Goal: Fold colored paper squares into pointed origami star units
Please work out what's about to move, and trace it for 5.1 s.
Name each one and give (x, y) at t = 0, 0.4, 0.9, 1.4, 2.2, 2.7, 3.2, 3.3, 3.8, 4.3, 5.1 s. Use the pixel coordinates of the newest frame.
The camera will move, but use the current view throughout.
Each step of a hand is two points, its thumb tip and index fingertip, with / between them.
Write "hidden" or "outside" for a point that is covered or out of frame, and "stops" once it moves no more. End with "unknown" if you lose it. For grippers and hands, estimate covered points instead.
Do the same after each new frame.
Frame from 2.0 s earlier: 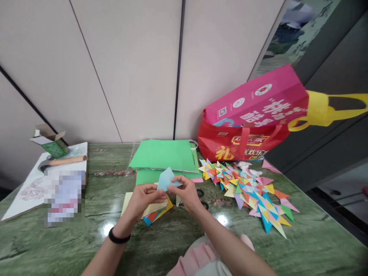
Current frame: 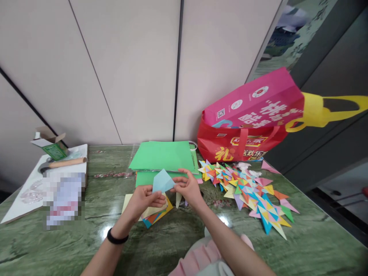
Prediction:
light blue folded paper: (163, 182) (163, 187) (166, 199) (162, 198) (161, 202) (161, 202) (162, 204) (162, 204) (164, 205) stops
right hand: (174, 187)/(179, 172) (181, 176)/(184, 169) (167, 193)/(166, 187) (168, 189)/(167, 189) (166, 194)/(159, 183) (166, 194)/(157, 183) (165, 196)/(158, 185) (164, 197)/(158, 186) (164, 195)/(159, 187) (165, 196)/(162, 190) (167, 195)/(165, 190)

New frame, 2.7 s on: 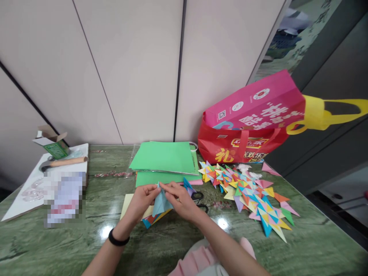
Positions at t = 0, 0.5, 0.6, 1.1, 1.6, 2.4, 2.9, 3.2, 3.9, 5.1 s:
light blue folded paper: (160, 202) (162, 204) (162, 204) (163, 205) (164, 206) (166, 204) (164, 205) (165, 205) (166, 205) (167, 208)
left hand: (164, 188)/(166, 190) (163, 190)/(164, 194) (163, 190)/(164, 195) (165, 191)/(162, 200) (165, 192)/(162, 201) (167, 192)/(165, 196) (167, 192)/(163, 197) (166, 192)/(163, 197) (168, 192)/(164, 198) (165, 191)/(161, 198)
right hand: (166, 194)/(158, 183) (165, 197)/(158, 185) (164, 197)/(158, 186) (164, 195)/(159, 187) (165, 196)/(162, 190) (167, 195)/(165, 190) (167, 195)/(166, 191) (166, 195)/(166, 193) (166, 195)/(167, 193) (163, 198)/(165, 197)

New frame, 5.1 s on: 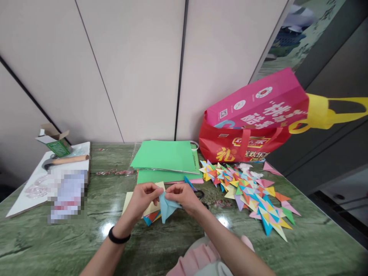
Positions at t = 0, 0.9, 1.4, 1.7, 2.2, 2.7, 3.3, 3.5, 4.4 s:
light blue folded paper: (167, 206) (166, 209) (167, 213) (166, 213) (167, 213) (164, 202) (166, 202) (165, 203) (159, 200)
left hand: (166, 190)/(162, 196) (170, 199)/(160, 208) (171, 203)/(159, 208) (173, 204)/(159, 209) (173, 204)/(160, 211) (168, 192)/(164, 199) (169, 192)/(168, 193) (167, 189)/(165, 195) (161, 186)/(158, 191)
right hand: (164, 197)/(165, 195) (166, 192)/(167, 192) (164, 194)/(168, 195) (166, 190)/(170, 195) (166, 188)/(171, 196) (165, 190)/(166, 193) (165, 191)/(167, 195) (165, 192)/(167, 196) (168, 195)/(167, 197)

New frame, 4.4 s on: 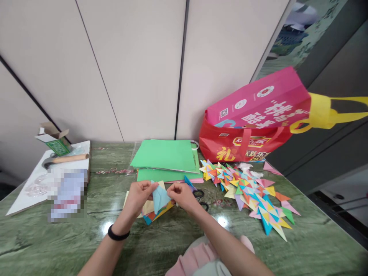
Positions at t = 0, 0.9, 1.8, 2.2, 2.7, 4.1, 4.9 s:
light blue folded paper: (159, 199) (166, 182) (165, 183) (166, 182) (167, 181) (166, 196) (163, 194)
left hand: (161, 185)/(158, 190) (163, 183)/(157, 184) (168, 188)/(170, 190) (170, 189)/(170, 190) (169, 189)/(169, 190) (168, 195)/(164, 188) (164, 186)/(165, 187)
right hand: (169, 194)/(167, 196) (168, 187)/(175, 178) (168, 186)/(170, 187) (168, 185)/(170, 187) (166, 190)/(171, 181) (168, 193)/(165, 188) (166, 189)/(169, 187)

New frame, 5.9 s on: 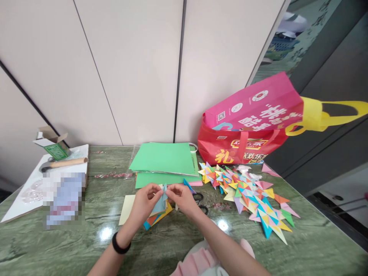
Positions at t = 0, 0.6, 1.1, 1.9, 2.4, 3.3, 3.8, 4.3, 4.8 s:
left hand: (165, 191)/(162, 193) (163, 193)/(161, 194) (164, 193)/(164, 195) (164, 194)/(164, 197) (166, 193)/(165, 196) (167, 195)/(166, 195) (166, 195)/(167, 199) stops

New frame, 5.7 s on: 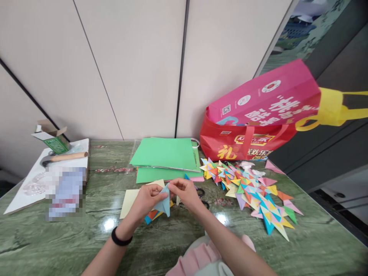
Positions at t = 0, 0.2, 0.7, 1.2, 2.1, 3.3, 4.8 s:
light blue folded paper: (164, 202) (166, 204) (164, 199) (160, 198) (161, 190) (168, 185) (167, 187)
left hand: (171, 194)/(167, 196) (172, 195)/(167, 198) (169, 190)/(167, 193) (166, 187)/(163, 185) (167, 193)/(164, 185) (172, 196)/(171, 189) (167, 184)/(170, 186)
right hand: (168, 186)/(169, 188) (168, 184)/(170, 189) (167, 189)/(169, 187) (165, 196)/(164, 193) (163, 195)/(166, 191) (168, 187)/(170, 188) (171, 184)/(174, 182)

